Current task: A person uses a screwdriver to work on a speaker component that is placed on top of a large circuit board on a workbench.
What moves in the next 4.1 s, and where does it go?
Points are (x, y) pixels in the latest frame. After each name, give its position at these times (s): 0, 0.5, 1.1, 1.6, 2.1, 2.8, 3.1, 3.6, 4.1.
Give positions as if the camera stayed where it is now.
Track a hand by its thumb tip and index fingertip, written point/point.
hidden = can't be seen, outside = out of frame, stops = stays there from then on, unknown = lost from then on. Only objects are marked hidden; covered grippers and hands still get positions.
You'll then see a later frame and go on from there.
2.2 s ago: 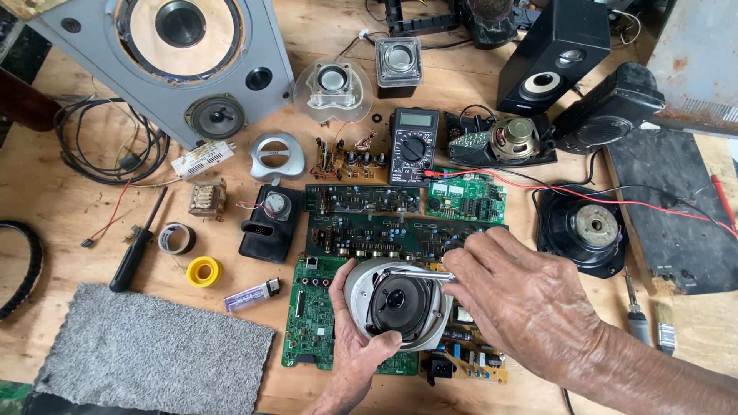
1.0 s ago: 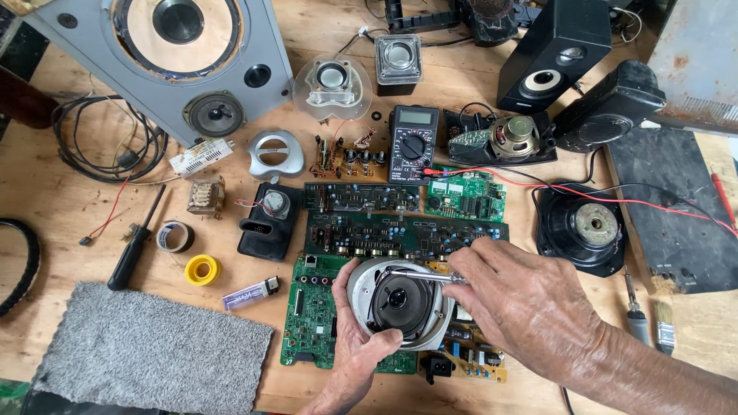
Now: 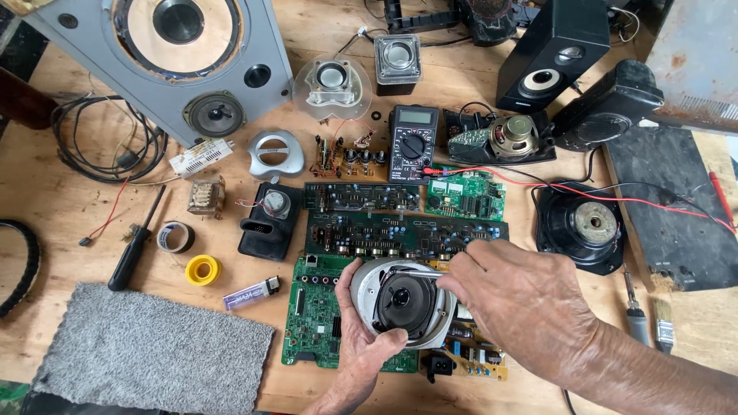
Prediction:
small speaker in silver housing: (402, 302) (397, 302) (398, 302) (401, 303) (402, 303) (400, 318) (403, 319) (406, 310) (424, 312)
slim metal screwdriver with clear handle: (438, 276) (436, 275) (424, 275) (412, 270) (450, 271) (385, 304) (397, 300) (538, 272) (561, 272)
left hand: (403, 326)/(358, 262) (396, 328)/(353, 261) (398, 324)/(354, 262) (401, 325)/(359, 262) (399, 326)/(357, 262) (391, 334)/(379, 268) (393, 338)/(383, 271) (400, 331)/(372, 262) (419, 335)/(386, 263)
right hand: (437, 278)/(475, 285) (438, 280)/(464, 279) (432, 266)/(454, 291) (443, 255)/(449, 263) (457, 274)/(446, 264) (407, 269)/(414, 287) (408, 263)/(415, 277) (535, 273)/(538, 273) (553, 283)/(556, 276)

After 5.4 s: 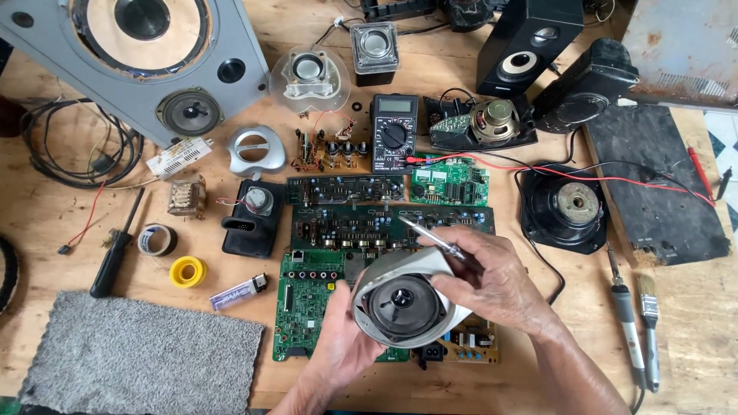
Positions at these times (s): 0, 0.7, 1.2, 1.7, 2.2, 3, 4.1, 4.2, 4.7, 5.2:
small speaker in silver housing: (406, 299) (367, 256) (359, 252) stops
slim metal screwdriver with clear handle: (446, 247) (445, 260) (429, 273) (428, 271) (427, 278) (423, 277) (421, 272) (420, 270) (416, 261) (387, 255)
left hand: (347, 278)/(393, 275) (307, 277)/(364, 238) (300, 272)/(358, 230) (300, 272)/(353, 234) (300, 268)/(354, 236) (302, 270)/(357, 236) (308, 270)/(351, 235) (307, 270)/(350, 234) (310, 266)/(353, 236) (313, 266)/(352, 241)
right hand: (429, 277)/(422, 240) (452, 269)/(448, 254) (428, 283)/(428, 259) (428, 279)/(427, 258) (425, 286)/(425, 265) (425, 284)/(421, 266) (425, 282)/(425, 262) (425, 281)/(427, 262) (414, 260)/(428, 253) (413, 255)/(407, 245)

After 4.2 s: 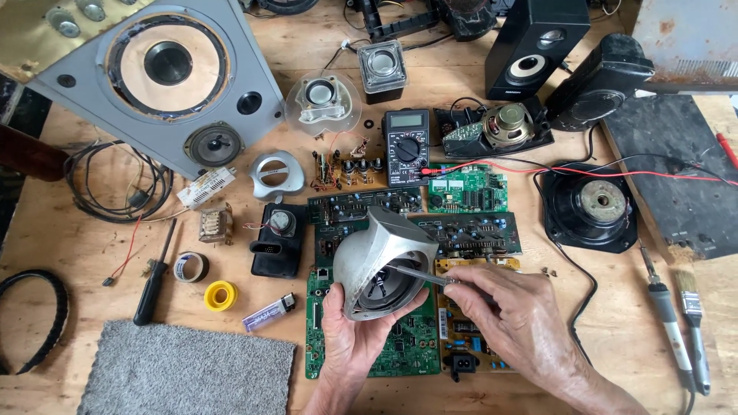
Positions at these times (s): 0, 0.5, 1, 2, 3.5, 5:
slim metal screwdriver with clear handle: (444, 281) (440, 272) (411, 270) (438, 274) (432, 263) (412, 264)
left hand: (334, 287)/(372, 248) (337, 283)/(375, 250) (339, 283)/(375, 254) (331, 284)/(373, 251) (319, 280)/(368, 251) (327, 287)/(360, 250)
right hand: (450, 291)/(451, 272) (438, 272)/(451, 264) (436, 268)/(430, 258) (441, 281)/(453, 276) (440, 270)/(445, 263) (436, 261)/(429, 247)

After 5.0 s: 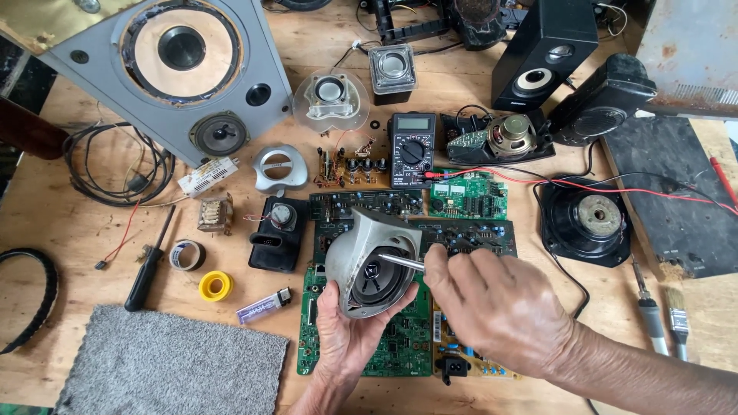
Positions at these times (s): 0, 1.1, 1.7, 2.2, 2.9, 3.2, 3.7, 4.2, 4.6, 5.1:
small speaker in silver housing: (372, 265) (375, 266) (376, 270) (387, 273) stops
slim metal screwdriver with clear handle: (420, 266) (430, 266) (439, 274) (446, 270) stops
left hand: (330, 285)/(363, 250) (325, 282)/(367, 251) (339, 289)/(365, 248) (347, 289)/(383, 254) (340, 285)/(376, 254) (336, 286)/(374, 256) (331, 283)/(376, 256) (335, 284)/(374, 256) stops
right hand: (444, 264)/(437, 251) (433, 273)/(445, 270) (428, 289)/(454, 263) (470, 261)/(455, 256) (438, 270)/(472, 275) (447, 272)/(463, 264) (442, 279)/(457, 270) (442, 276)/(454, 267) (443, 278)/(455, 267) (444, 275)/(466, 267)

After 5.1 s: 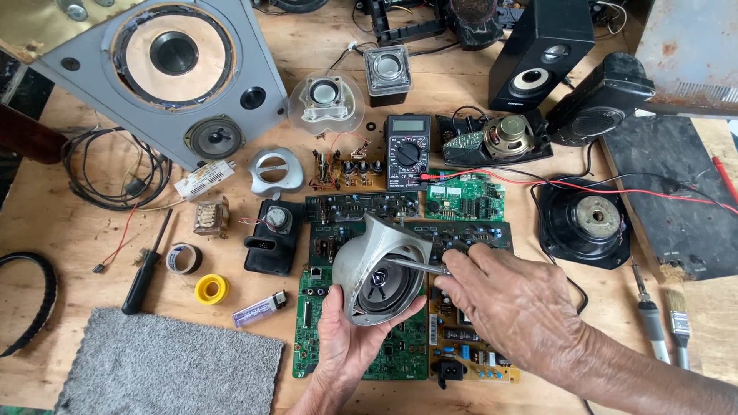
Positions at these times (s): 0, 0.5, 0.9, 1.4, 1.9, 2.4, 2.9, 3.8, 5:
small speaker in silver housing: (381, 272) (385, 273) (385, 272) (390, 273) (388, 272) (387, 273) (386, 271) (396, 278) (391, 274)
slim metal screwdriver with clear handle: (442, 271) (427, 273) (439, 273) (429, 270) (433, 269) (444, 275) (451, 271) (453, 255) (455, 261)
left hand: (334, 288)/(367, 255) (344, 287)/(377, 257) (342, 286)/(375, 256) (346, 282)/(385, 254) (345, 282)/(382, 256) (338, 284)/(384, 257) (338, 282)/(376, 254) (346, 281)/(393, 262) (344, 283)/(384, 257)
right hand: (439, 277)/(461, 269) (454, 271)/(443, 260) (423, 284)/(471, 273) (462, 262)/(464, 291) (480, 252)/(469, 276) (436, 280)/(461, 275) (451, 280)/(460, 271) (468, 245)/(466, 245) (461, 271)/(458, 253)

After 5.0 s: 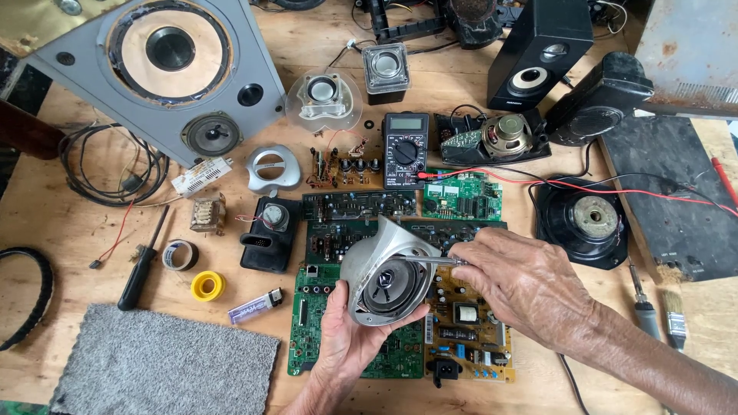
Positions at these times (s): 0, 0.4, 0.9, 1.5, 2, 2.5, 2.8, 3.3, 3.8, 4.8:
slim metal screwdriver with clear handle: (451, 261) (448, 268) (445, 270) (443, 269) (425, 261) (439, 265) (435, 265) (430, 259) (443, 261) (441, 261)
right hand: (456, 270)/(454, 252) (457, 281)/(458, 258) (444, 274)/(474, 282) (434, 267)/(472, 275) (462, 255)/(451, 252) (482, 254)/(473, 263) (426, 283)/(457, 250) (463, 245)/(449, 255) (444, 269)/(458, 260) (442, 269)/(462, 266)

